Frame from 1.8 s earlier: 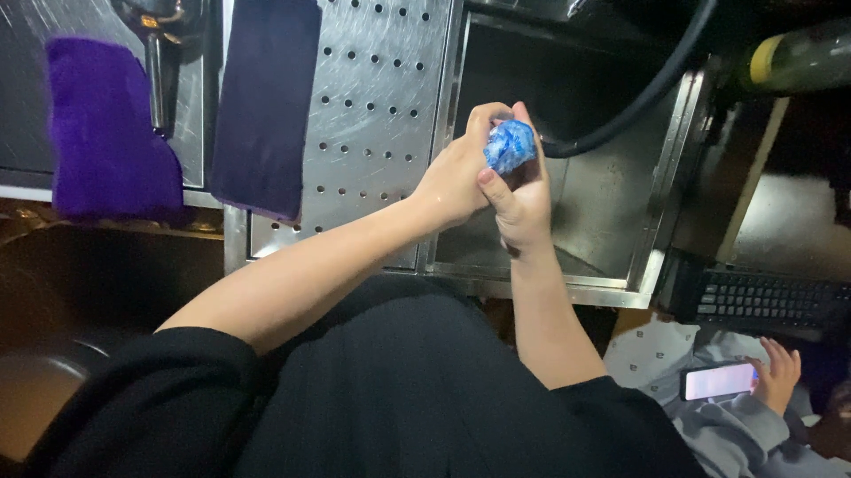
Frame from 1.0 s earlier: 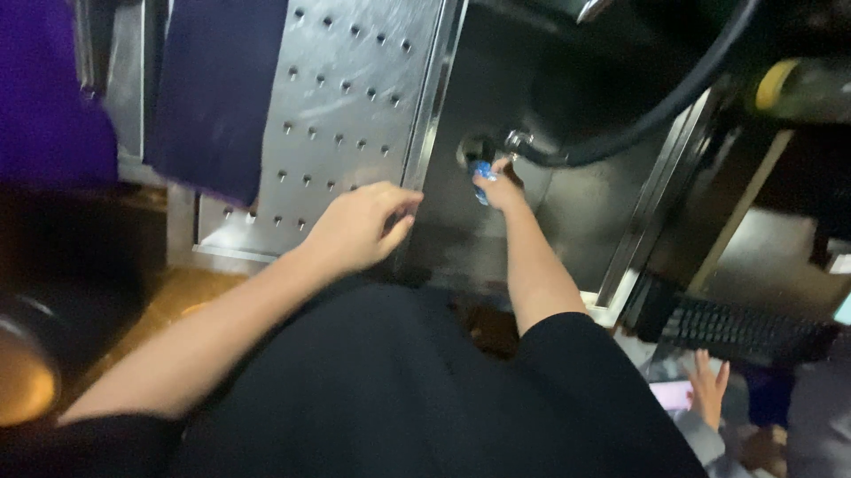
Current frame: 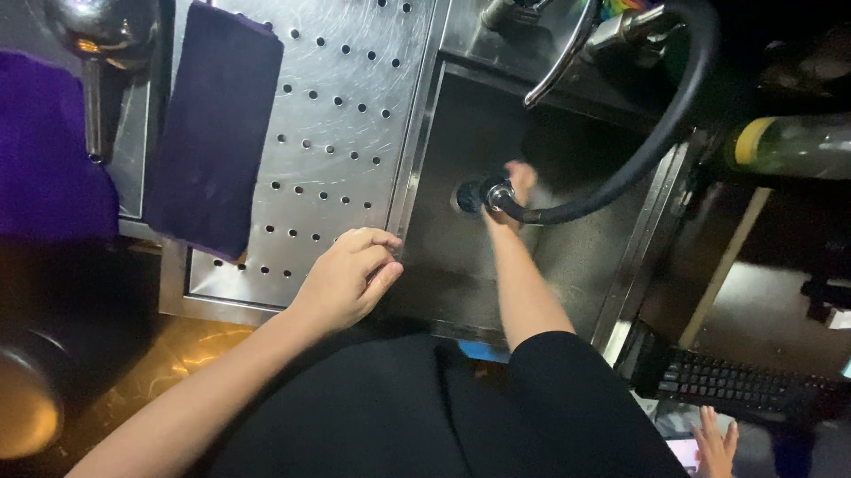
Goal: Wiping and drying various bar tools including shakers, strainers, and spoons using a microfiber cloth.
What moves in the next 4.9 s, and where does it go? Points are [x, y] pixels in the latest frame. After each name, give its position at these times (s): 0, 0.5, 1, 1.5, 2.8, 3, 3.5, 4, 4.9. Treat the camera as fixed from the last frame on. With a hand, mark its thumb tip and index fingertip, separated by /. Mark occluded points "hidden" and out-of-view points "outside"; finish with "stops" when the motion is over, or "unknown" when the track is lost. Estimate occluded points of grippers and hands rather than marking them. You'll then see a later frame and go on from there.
clear ribbed mixing glass: hidden [501, 174] [450, 267] [468, 251] [481, 210] [481, 207] [476, 203] [517, 209] [528, 204]
black flexible faucet hose with spray head: [669, 133] [669, 133] [669, 133] [669, 133] [669, 133] [669, 133] [669, 133] [793, 209] [850, 179]
left hand: [397, 267]/[391, 274] [402, 266]/[400, 266] [398, 273]/[402, 267] [438, 223]/[453, 228] [456, 181]/[470, 196] [455, 182]/[468, 193] [455, 178]/[459, 172] [503, 193]/[494, 176] [527, 170]/[522, 175]
right hand: [495, 181]/[516, 167] [505, 179]/[510, 175] [482, 256]/[479, 257] [532, 278]/[538, 276] [660, 51]/[642, 52] [661, 67]/[659, 56] [473, 221]/[465, 215] [535, 223]/[528, 216] [510, 213]/[508, 211]

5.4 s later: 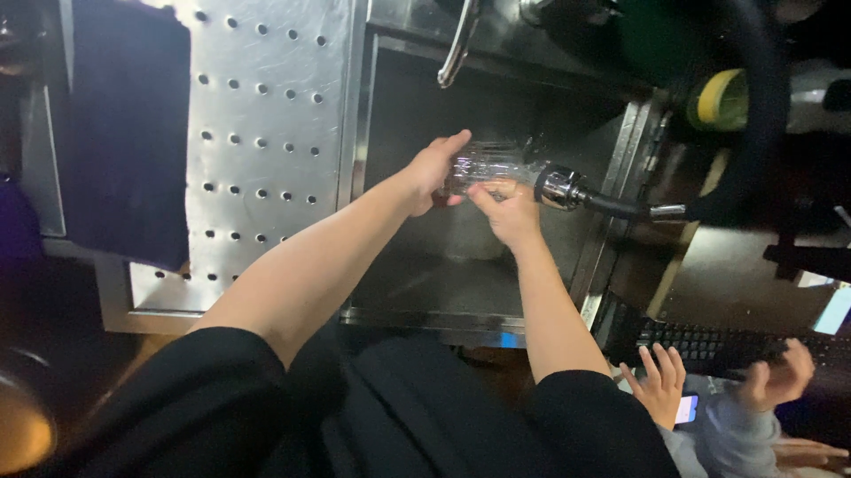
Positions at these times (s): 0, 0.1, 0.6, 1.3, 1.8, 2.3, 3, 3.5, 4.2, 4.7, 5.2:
clear ribbed mixing glass: [489, 170] [488, 175] [487, 168] [484, 164] [486, 184] [487, 179] [483, 171] [479, 171] [490, 187] [483, 174] [475, 164]
left hand: [474, 136]/[469, 148] [479, 146]/[476, 140] [480, 163]/[473, 145] [473, 130]/[466, 127] [473, 144]/[477, 148] [476, 137]/[472, 145] [469, 137]/[466, 150] [483, 182]/[476, 148] [478, 143]/[459, 166] [478, 145]/[475, 147] [482, 176]/[470, 130]
right hand: [471, 186]/[473, 189] [481, 177]/[478, 185] [516, 164]/[492, 185] [490, 171]/[485, 184] [477, 193]/[477, 196] [474, 202]/[475, 195] [476, 195]/[475, 195] [506, 166]/[491, 181] [486, 191]/[486, 202] [474, 193]/[475, 196] [472, 204]/[479, 190]

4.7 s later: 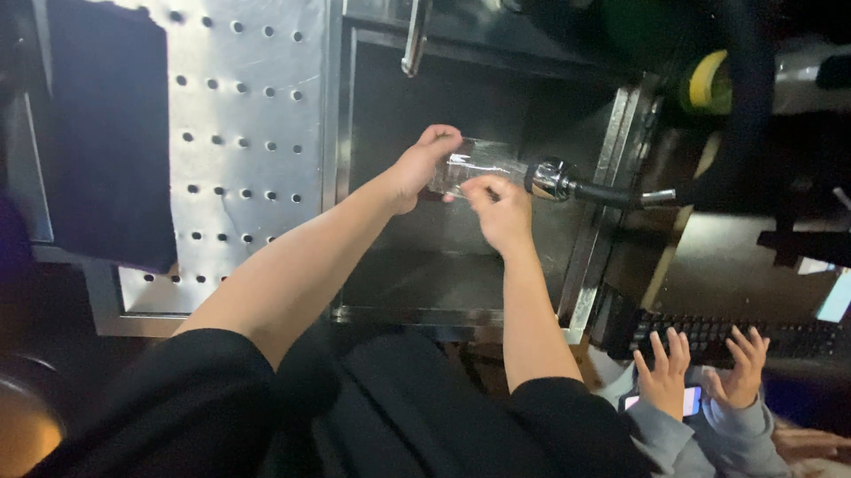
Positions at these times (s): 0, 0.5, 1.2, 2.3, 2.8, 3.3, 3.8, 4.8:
clear ribbed mixing glass: [472, 169] [463, 159] [399, 176] outside stops
folded dark purple cloth: [112, 135] [112, 135] [112, 135] [112, 135] [112, 135] [112, 135] [101, 148] [250, 117]
left hand: [462, 139]/[461, 141] [466, 171]/[453, 124] [397, 227]/[382, 148] [307, 23]/outside [346, 102]/[330, 33] [381, 328]/[379, 300] [158, 250]/[98, 210] [292, 232]/[283, 183]
right hand: [463, 188]/[464, 191] [461, 199]/[468, 185] outside [330, 205]/[328, 151] [412, 201]/[408, 206] [390, 254]/[394, 221] [125, 165]/[111, 101] [218, 114]/[214, 36]

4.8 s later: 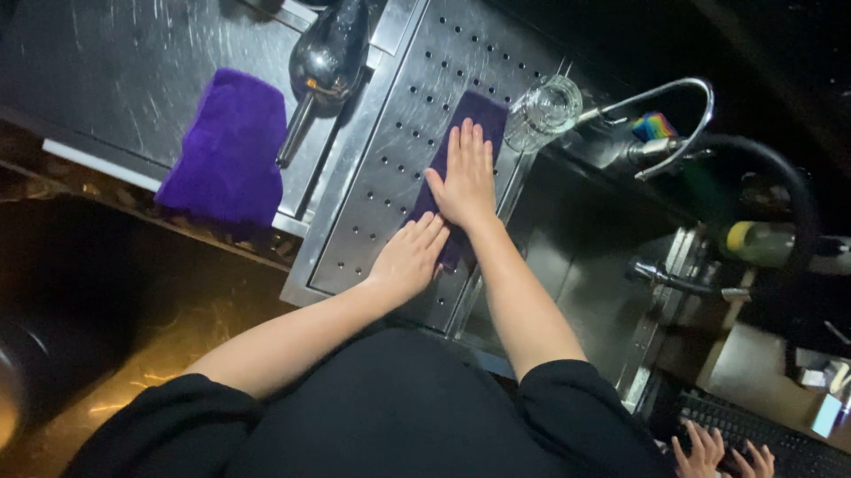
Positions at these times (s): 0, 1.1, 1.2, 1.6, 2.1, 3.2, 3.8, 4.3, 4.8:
folded dark purple cloth: [459, 179] [371, 206] [378, 194] [404, 72] [440, 104] [435, 247] [396, 153] [460, 122] [442, 236]
left hand: [441, 266]/[447, 229] [364, 284]/[359, 258] [370, 267]/[366, 241] [420, 162]/[406, 112] [429, 196]/[418, 145] [428, 362]/[413, 305] [409, 253]/[387, 187] [440, 209]/[434, 157] [433, 332]/[427, 296]
right hand: [429, 171]/[457, 127] [339, 202]/[350, 155] [343, 180]/[357, 134] [378, 43]/outside [413, 70]/[436, 33] [399, 239]/[421, 202] [373, 118]/[393, 74] [441, 78]/[469, 46] [413, 222]/[437, 186]

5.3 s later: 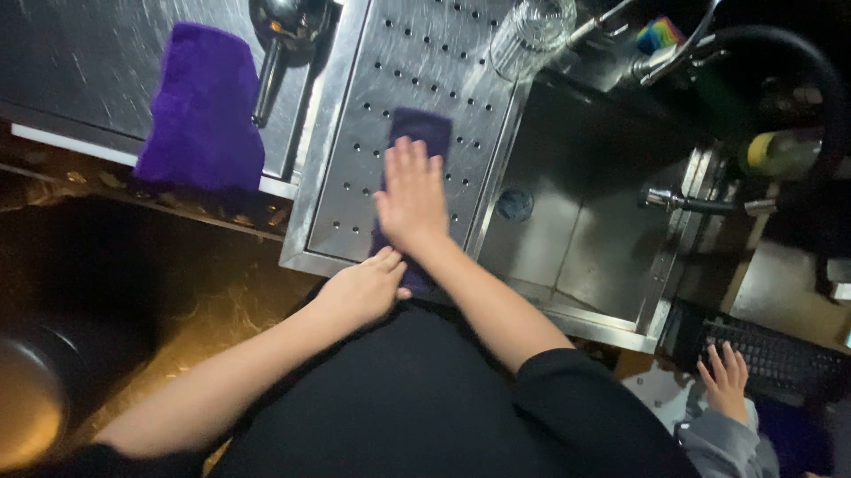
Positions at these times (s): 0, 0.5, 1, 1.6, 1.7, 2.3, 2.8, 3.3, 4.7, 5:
folded dark purple cloth: [411, 199] [371, 122] [445, 22] [441, 148] [453, 150] [383, 198] [349, 147] [438, 16] [392, 198] [347, 142]
left hand: [409, 293]/[402, 267] [394, 237]/[377, 196] [430, 132]/[423, 85] [436, 251]/[432, 211] [442, 256]/[442, 216] [412, 296]/[383, 274] [369, 250]/[348, 211] [422, 111]/[412, 63] [419, 294]/[401, 289] [358, 263]/[339, 211]
right hand: [375, 193]/[388, 148] [334, 114]/[343, 62] outside [408, 133]/[433, 89] [420, 139]/[447, 96] [343, 203]/[350, 153] [314, 136]/[327, 87] outside [357, 203]/[368, 155] [310, 130]/[326, 80]

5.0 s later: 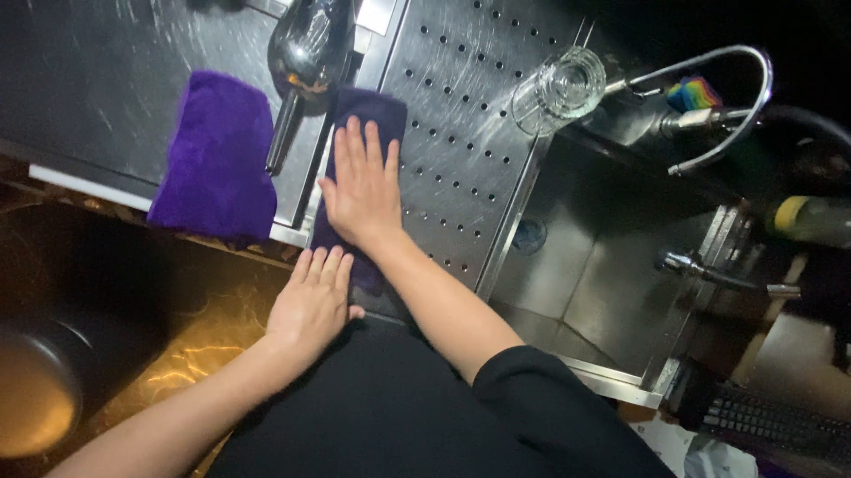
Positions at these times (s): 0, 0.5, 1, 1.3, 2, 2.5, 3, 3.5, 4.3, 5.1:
folded dark purple cloth: [358, 189] [411, 35] [382, 160] [373, 245] [458, 240] [345, 229] [376, 109] [355, 179] [475, 243] [468, 264]
left hand: [362, 309]/[346, 255] [421, 138]/[401, 83] [382, 279]/[369, 232] [377, 334]/[364, 309] [449, 338]/[452, 309] [370, 329]/[355, 294] [375, 243]/[359, 179] [359, 311]/[341, 253] [453, 357]/[456, 310] [439, 349]/[448, 322]
right hand: [321, 175]/[340, 128] outside [351, 142]/[370, 98] [339, 253]/[350, 208] [416, 228]/[439, 190] [301, 228]/[316, 180] [350, 96]/[364, 38] [323, 170]/[337, 122] [449, 240]/[471, 201] [446, 257]/[464, 219]

